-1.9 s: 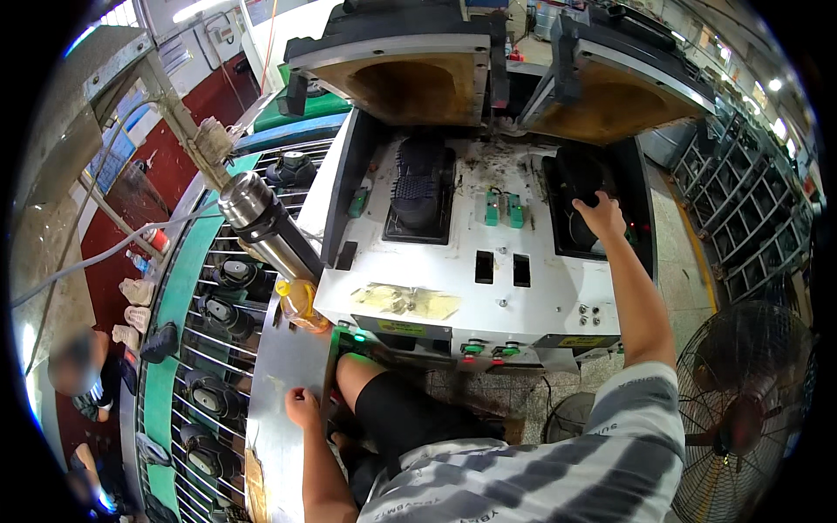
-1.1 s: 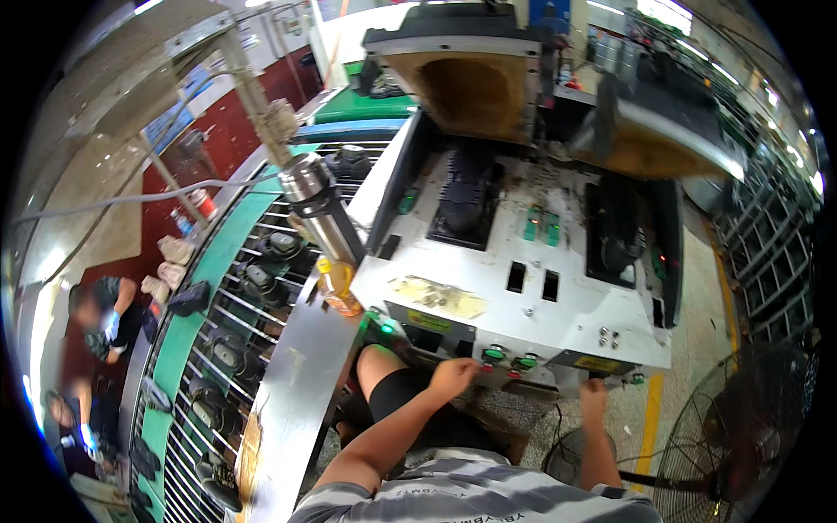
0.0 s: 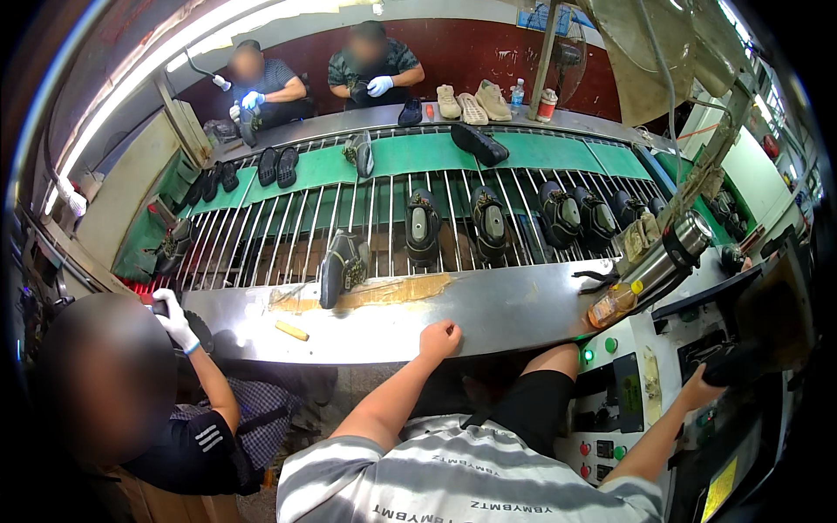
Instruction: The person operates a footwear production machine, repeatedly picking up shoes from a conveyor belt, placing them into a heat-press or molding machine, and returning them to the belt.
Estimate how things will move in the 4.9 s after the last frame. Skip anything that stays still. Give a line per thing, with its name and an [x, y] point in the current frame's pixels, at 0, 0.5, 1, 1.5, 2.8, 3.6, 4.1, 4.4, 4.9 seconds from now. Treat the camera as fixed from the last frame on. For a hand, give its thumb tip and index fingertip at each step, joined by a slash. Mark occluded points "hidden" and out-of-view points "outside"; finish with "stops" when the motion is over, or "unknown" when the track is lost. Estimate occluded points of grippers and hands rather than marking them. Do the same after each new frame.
black safety shoe with yellow laces: [732, 362] [609, 334] [385, 307] stops
black safety shoe with yellow laces: [479, 144] [479, 144] [479, 144] [479, 144] [507, 154] [608, 313] [710, 388] [730, 369] [715, 361]
left hand: [457, 328]/[453, 330] [515, 339]/[524, 322] [384, 312]/[375, 294] [449, 208]/[441, 192] [497, 149]/[494, 152] [560, 310]/[586, 325] [543, 336]/[539, 342] [536, 337]/[531, 345] [528, 342]/[526, 345]
right hand: [707, 362]/[724, 379] [599, 369]/[597, 359] [471, 356]/[470, 341] [548, 330]/[550, 327] [543, 329]/[546, 327] [625, 326]/[595, 297] [720, 398]/[718, 396] [737, 363]/[751, 377] [721, 351]/[730, 369]

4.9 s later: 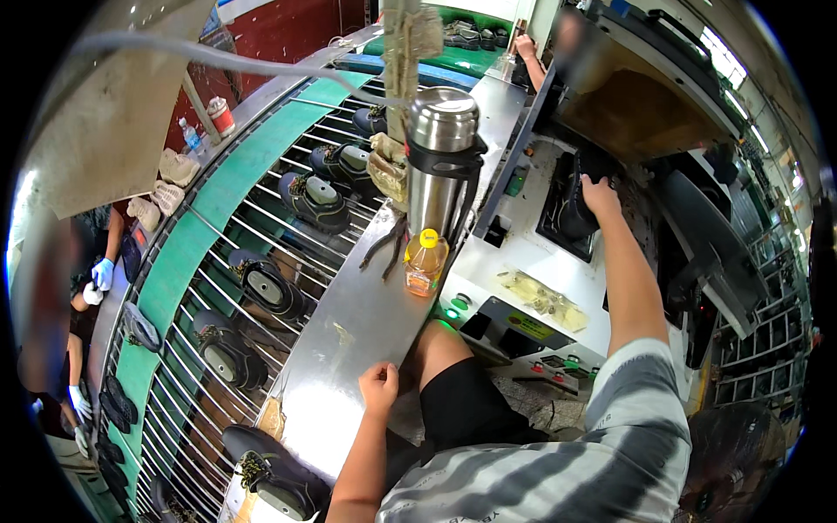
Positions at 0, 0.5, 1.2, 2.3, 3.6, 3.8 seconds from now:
black safety shoe with yellow laces: hidden [686, 280] [699, 271] [306, 423] [317, 398] [316, 400]
black safety shoe with yellow laces: [275, 473] [275, 473] [275, 473] [275, 473] [197, 404] [203, 399]
left hand: [389, 366]/[392, 368] [437, 313]/[446, 300] [363, 387]/[365, 381] [334, 432]/[312, 419] [228, 419]/[204, 434] [264, 434]/[235, 441]
right hand: [582, 178]/[606, 181] [660, 296]/[667, 289] [684, 280]/[710, 285] [368, 448]/[340, 409] [364, 428]/[356, 385] [358, 430]/[351, 391]

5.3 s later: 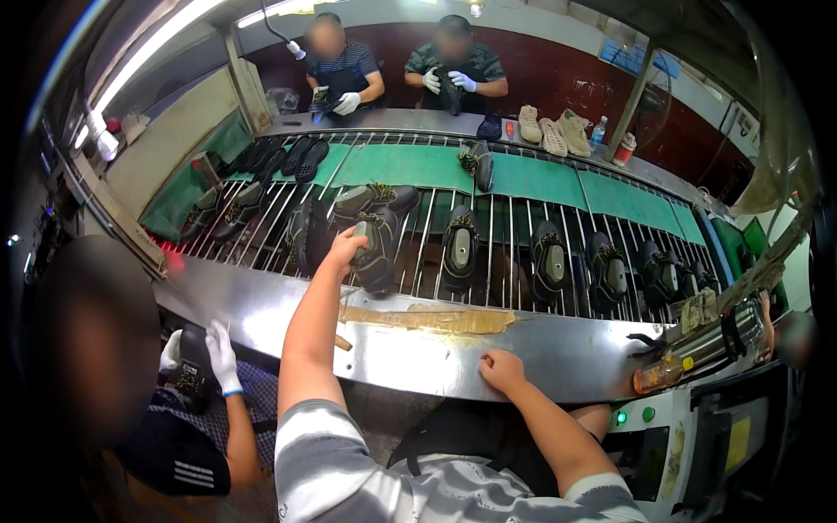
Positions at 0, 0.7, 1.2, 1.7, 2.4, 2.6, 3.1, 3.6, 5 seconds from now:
black safety shoe with yellow laces: [375, 248] [387, 235] [404, 240] stops
black safety shoe with yellow laces: [375, 201] [375, 201] [379, 192] [393, 186] [430, 339] [574, 406] hidden hidden hidden
left hand: [366, 248]/[370, 232] [384, 257]/[369, 242] [366, 216]/[345, 200] [380, 204]/[367, 195] [394, 363]/[406, 344] [519, 420]/[528, 398] [577, 498]/[575, 497] [580, 495]/[578, 492] [531, 366]/[527, 367]
right hand: [488, 362]/[489, 359] [479, 355]/[482, 353] [451, 341]/[456, 341] [448, 343]/[455, 344] [469, 355]/[469, 327] [542, 445]/[584, 392] unknown

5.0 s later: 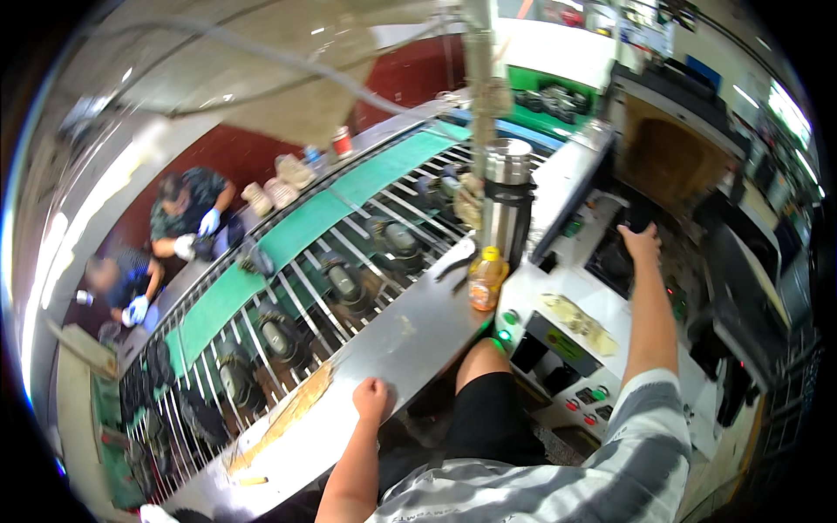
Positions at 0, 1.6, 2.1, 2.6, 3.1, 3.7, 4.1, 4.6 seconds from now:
black safety shoe with yellow laces: [630, 242] [282, 455] [300, 455] stops
black safety shoe with yellow laces: [203, 417] [203, 417] [203, 417] [211, 402] [213, 357] [493, 376] [649, 232] [629, 242]
left hand: [381, 379]/[381, 381] [308, 477]/[289, 475] [272, 452]/[264, 455] [226, 413]/[220, 424] [205, 398]/[207, 386] [395, 356]/[421, 368] [419, 362]/[422, 364] [420, 367]/[421, 367]
right hand: [626, 231]/[658, 227] [343, 442]/[336, 429] [412, 400]/[411, 396] [476, 376]/[477, 376] [346, 381]/[318, 350] [509, 426]/[536, 350] [650, 222]/[682, 214] [626, 223]/[649, 228]

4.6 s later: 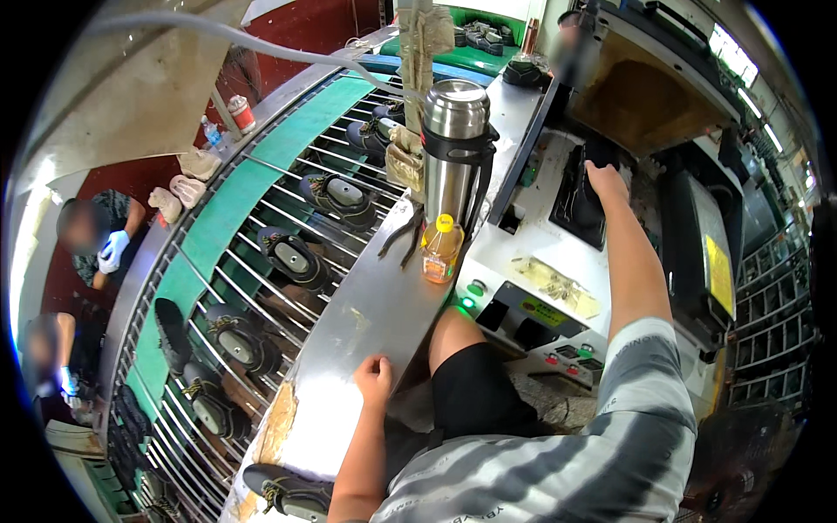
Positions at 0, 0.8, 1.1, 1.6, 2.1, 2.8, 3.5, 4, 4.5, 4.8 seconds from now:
black safety shoe with yellow laces: [290, 494] [290, 494] [295, 485] [281, 473] [207, 423] [203, 415] [206, 401] stops
black safety shoe with yellow laces: hidden hidden hidden hidden hidden [696, 268] [714, 290] [724, 304] [312, 374] [196, 472]
left hand: [383, 360]/[384, 358] [399, 376]/[382, 357] [296, 494]/[276, 497] [317, 475]/[286, 493] [225, 436]/[204, 442] [238, 436]/[219, 443] [345, 426]/[330, 421] [418, 417]/[416, 407] [336, 461]/[332, 407] [233, 492]/[224, 477]
right hand: [586, 166]/[610, 169] [509, 408]/[510, 408] [448, 387]/[451, 388] [456, 381]/[459, 382] [534, 369]/[536, 369] [657, 303]/[668, 290] unknown

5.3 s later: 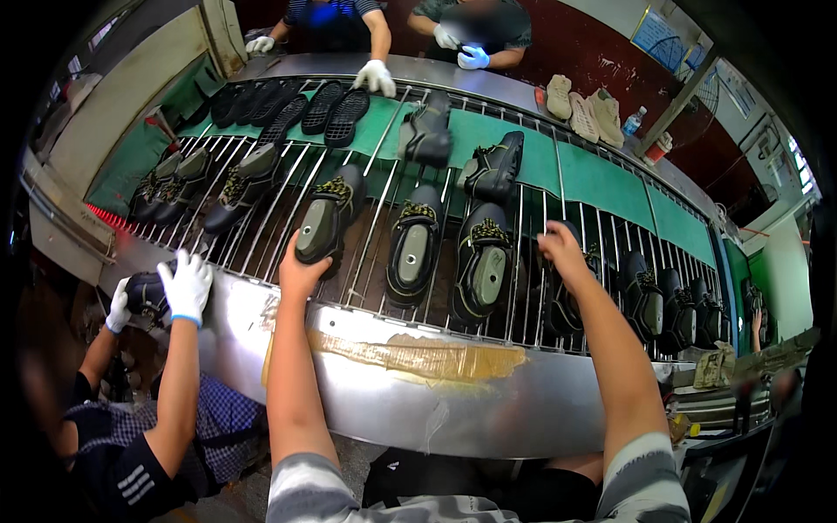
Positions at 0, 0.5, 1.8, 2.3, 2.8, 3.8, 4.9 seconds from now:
black safety shoe with yellow laces: [328, 216] [349, 218] stops
black safety shoe with yellow laces: hidden hidden hidden [705, 495] [705, 495] [705, 495] outside
left hand: [325, 261]/[297, 233] [402, 341]/[403, 339] [574, 435]/[575, 433] [567, 428]/[568, 427] [572, 433]/[572, 431] [583, 492]/[583, 489] [522, 453]/[523, 442]
right hand: [539, 239]/[544, 226] [507, 173]/[509, 176] unknown

